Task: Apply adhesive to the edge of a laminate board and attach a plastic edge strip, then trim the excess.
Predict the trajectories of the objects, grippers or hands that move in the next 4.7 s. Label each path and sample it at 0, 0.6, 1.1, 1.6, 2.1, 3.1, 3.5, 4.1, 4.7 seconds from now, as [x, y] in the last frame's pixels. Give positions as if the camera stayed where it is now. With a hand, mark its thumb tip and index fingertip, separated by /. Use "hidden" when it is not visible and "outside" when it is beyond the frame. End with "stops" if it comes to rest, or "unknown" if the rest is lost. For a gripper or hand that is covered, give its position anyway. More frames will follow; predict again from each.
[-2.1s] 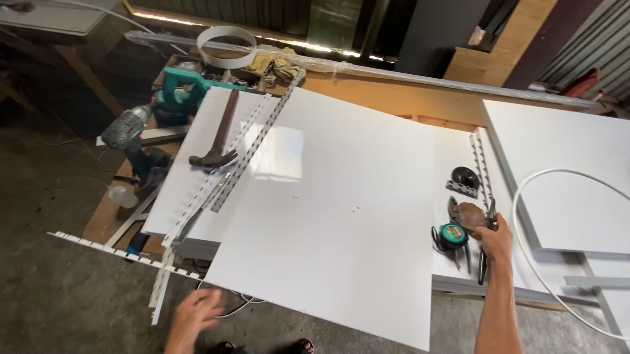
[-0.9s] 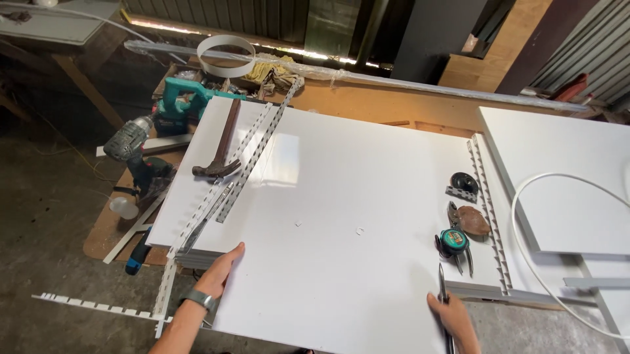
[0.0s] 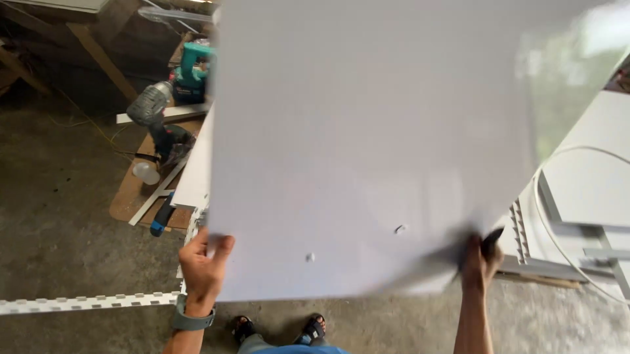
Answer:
white laminate board: [369, 128] [265, 134] [249, 115] [295, 150] [304, 169] [339, 183] [365, 175] [415, 123] [418, 103]
notched white plastic edge strip: [89, 302] [121, 326] [146, 345] [191, 313] [187, 305] outside [236, 301] [175, 293] [154, 290]
black metal tin snips: [482, 246] [489, 184] [444, 176] [431, 218] outside outside outside outside [366, 286]
left hand: [231, 238]/[231, 240] [226, 254]/[221, 268] [238, 261]/[236, 269] [204, 250]/[188, 231] [191, 232]/[184, 196] [255, 257]/[247, 216] [311, 246]/[281, 188] [391, 100]/[360, 61] [371, 72]/[354, 39]
right hand: [473, 234]/[474, 243] [436, 150]/[429, 156] [425, 141]/[423, 146] [446, 158]/[449, 153] [314, 343]/[308, 317] [326, 353]/[304, 337] outside/[382, 325] outside/[375, 332] [377, 290]/[396, 272]

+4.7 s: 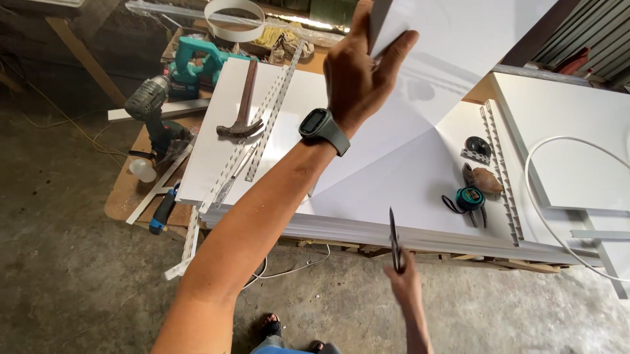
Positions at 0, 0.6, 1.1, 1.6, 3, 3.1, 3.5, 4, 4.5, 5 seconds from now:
white laminate board: [433, 74] [431, 38] [411, 127] [363, 147] hidden hidden [413, 70] [413, 74] [408, 77] [407, 74]
notched white plastic edge strip: [179, 269] [211, 239] [249, 216] [249, 213] hidden hidden [209, 230] [218, 225] [217, 225] [214, 228]
black metal tin snips: [396, 244] [402, 173] stops
blue and black utility knife: [163, 210] [163, 210] [163, 210] [184, 199] [322, 200] [322, 200] [320, 201] [317, 202] [318, 194] [320, 197]
left hand: [406, 36]/[386, 5] [412, 48]/[393, 10] [438, 58]/[423, 46] [415, 85]/[403, 68] unknown
right hand: [386, 264]/[401, 247] [400, 187]/[428, 174] [310, 244]/[318, 226] [170, 222]/[179, 202] [324, 210]/[326, 199] [321, 208]/[324, 199] [323, 209]/[325, 190] [321, 206]/[324, 196] [325, 209]/[324, 193] [326, 206]/[325, 194]

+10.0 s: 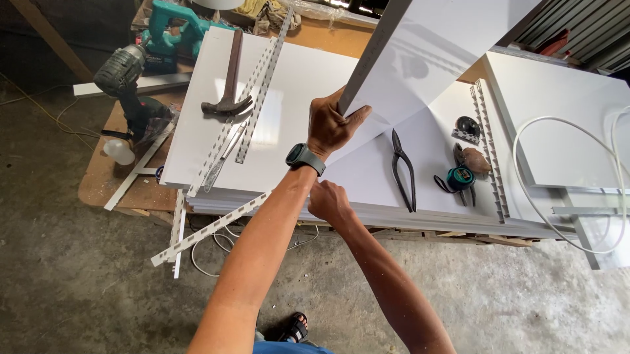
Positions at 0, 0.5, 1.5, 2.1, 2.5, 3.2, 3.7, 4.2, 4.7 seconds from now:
white laminate board: [418, 63] [421, 59] [406, 54] [283, 72] [291, 104] [301, 103] stops
notched white plastic edge strip: [215, 226] [213, 225] [188, 268] [319, 271] [317, 269] [257, 277] [269, 269] [231, 313] [237, 326]
left hand: [370, 106]/[362, 102] [371, 107]/[363, 99] [383, 92]/[374, 93] [291, 120]/[286, 124] [273, 138]/[270, 145] [262, 123]/[254, 135] [320, 227]/[301, 229] [328, 239]/[319, 242] [327, 241]/[319, 245]
right hand: [318, 197]/[317, 189] [322, 196]/[319, 187] [423, 197]/[429, 194] [394, 189]/[417, 172] [404, 181]/[421, 167] [402, 178]/[421, 162] [361, 212]/[354, 166] [327, 234]/[325, 195] [325, 230]/[323, 200]

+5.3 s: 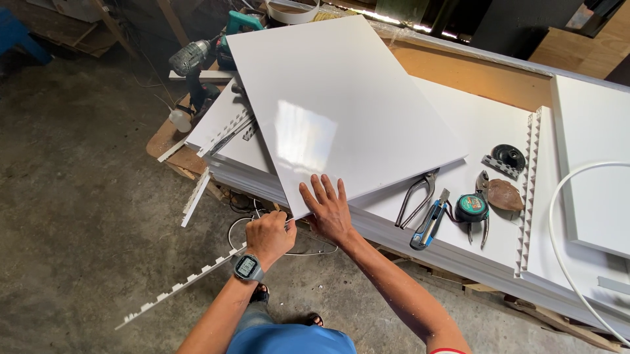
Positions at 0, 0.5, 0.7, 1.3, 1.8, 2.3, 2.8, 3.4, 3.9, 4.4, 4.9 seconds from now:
notched white plastic edge strip: [197, 275] [186, 279] [216, 256] [249, 262] [246, 276] [223, 246] [229, 258] [226, 262] [222, 257] [222, 256] [221, 252]
small translucent glue bottle: [180, 120] [180, 120] [180, 120] [180, 120] [172, 123] [172, 184] [257, 291] [267, 268] [269, 265] stops
left hand: [292, 221]/[282, 224] [279, 221]/[271, 218] [181, 180]/[179, 182] [179, 130]/[158, 113] [179, 129]/[176, 125] [184, 203]/[199, 190] [279, 233]/[301, 174] [279, 234]/[304, 179] [282, 229]/[306, 179] stops
right hand: [306, 219]/[301, 185] [307, 222]/[301, 188] [299, 228]/[318, 196] [268, 219]/[287, 208] [262, 228]/[291, 227] [170, 219]/[214, 198] [264, 292]/[289, 296] [267, 278]/[291, 274] [270, 275]/[292, 270] [276, 275]/[293, 265] [277, 276]/[295, 268]

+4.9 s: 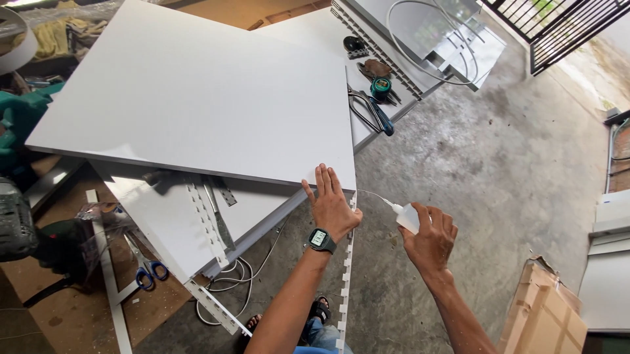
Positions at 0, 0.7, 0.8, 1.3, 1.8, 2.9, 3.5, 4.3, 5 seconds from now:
notched white plastic edge strip: [346, 275] [354, 279] [354, 279] [354, 279] [354, 279] [347, 277] [337, 262] [335, 262] [332, 261]
small translucent glue bottle: [408, 218] [403, 213] [402, 214] [403, 214] [404, 215] [399, 215] [368, 130] [353, 129] [353, 129]
left hand: [354, 211]/[327, 168] [364, 212]/[326, 168] [366, 212]/[327, 168] [367, 213]/[328, 168] [366, 213]/[329, 169] [353, 211]/[330, 169] [349, 214]/[342, 172] [346, 203]/[341, 172] [341, 201]/[339, 175]
right hand: [400, 227]/[412, 205] [397, 225]/[406, 203] [397, 225]/[406, 203] [397, 225]/[407, 204] [399, 223]/[408, 203] [387, 224]/[404, 204] [357, 136]/[373, 124] [340, 176]/[328, 179] [336, 179]/[324, 178]

